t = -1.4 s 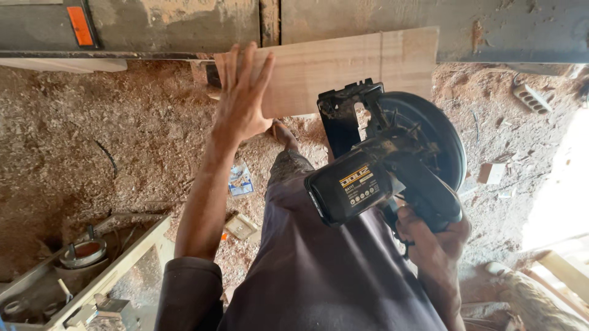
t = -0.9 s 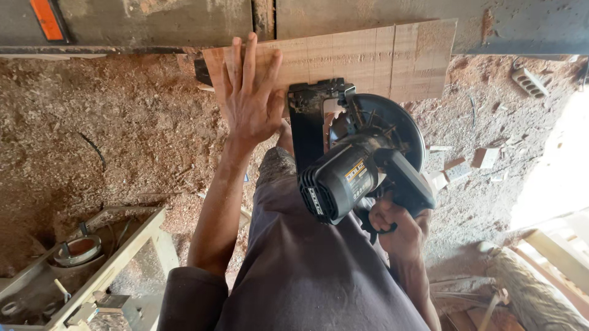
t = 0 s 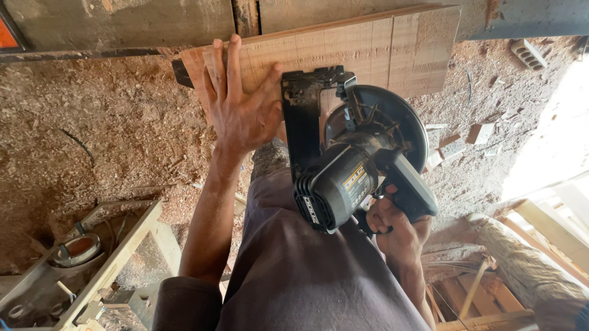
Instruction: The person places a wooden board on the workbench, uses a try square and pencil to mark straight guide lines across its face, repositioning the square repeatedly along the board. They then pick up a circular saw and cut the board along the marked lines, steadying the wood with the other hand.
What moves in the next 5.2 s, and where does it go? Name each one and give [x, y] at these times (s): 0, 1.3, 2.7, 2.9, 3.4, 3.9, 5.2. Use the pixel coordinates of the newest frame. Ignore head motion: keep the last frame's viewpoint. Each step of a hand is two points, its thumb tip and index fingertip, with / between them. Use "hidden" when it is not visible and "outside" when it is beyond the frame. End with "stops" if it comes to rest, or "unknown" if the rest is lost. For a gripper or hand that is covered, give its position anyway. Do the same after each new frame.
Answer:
black circular saw: [357, 150] [359, 141] [362, 134] [362, 133] [363, 130] [361, 132] [366, 105]
right hand: [385, 205]/[392, 192] [390, 195]/[396, 187] [394, 190]/[400, 175] [395, 187]/[401, 178] [395, 184]/[402, 173] [397, 188]/[402, 176] [404, 160]/[410, 150]

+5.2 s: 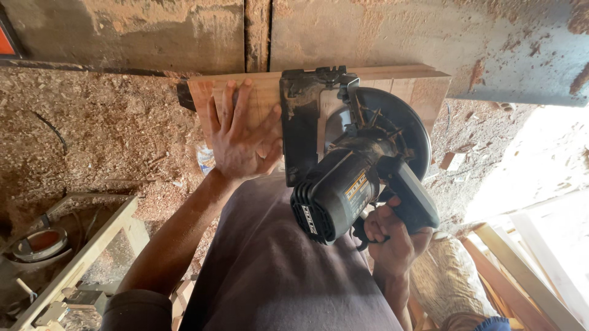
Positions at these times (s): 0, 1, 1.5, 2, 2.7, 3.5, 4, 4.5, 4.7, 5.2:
black circular saw: [359, 154] [364, 128] [365, 97] [377, 62] [413, 201] [426, 256] [322, 235] [282, 196] [285, 193] [287, 195]
marked wooden board: [320, 110] [320, 107] [320, 105] [308, 120] [308, 113] [322, 102] [328, 108] [320, 113] [320, 115] [320, 120]
left hand: [279, 138]/[278, 109] [278, 139]/[278, 109] [279, 138]/[280, 108] [275, 133]/[281, 103] [241, 113]/[231, 64] [222, 103]/[216, 71] [218, 102]/[210, 70] [221, 111]/[216, 77] [221, 136]/[217, 89] [231, 144]/[216, 97]
right hand: [387, 211]/[393, 201] [394, 185]/[402, 178] [403, 159]/[415, 133] [410, 114]/[429, 94] [398, 230]/[427, 218] [404, 276]/[419, 273] [332, 272]/[339, 261] [305, 245]/[311, 227] [306, 246]/[311, 233] [306, 252]/[312, 238]

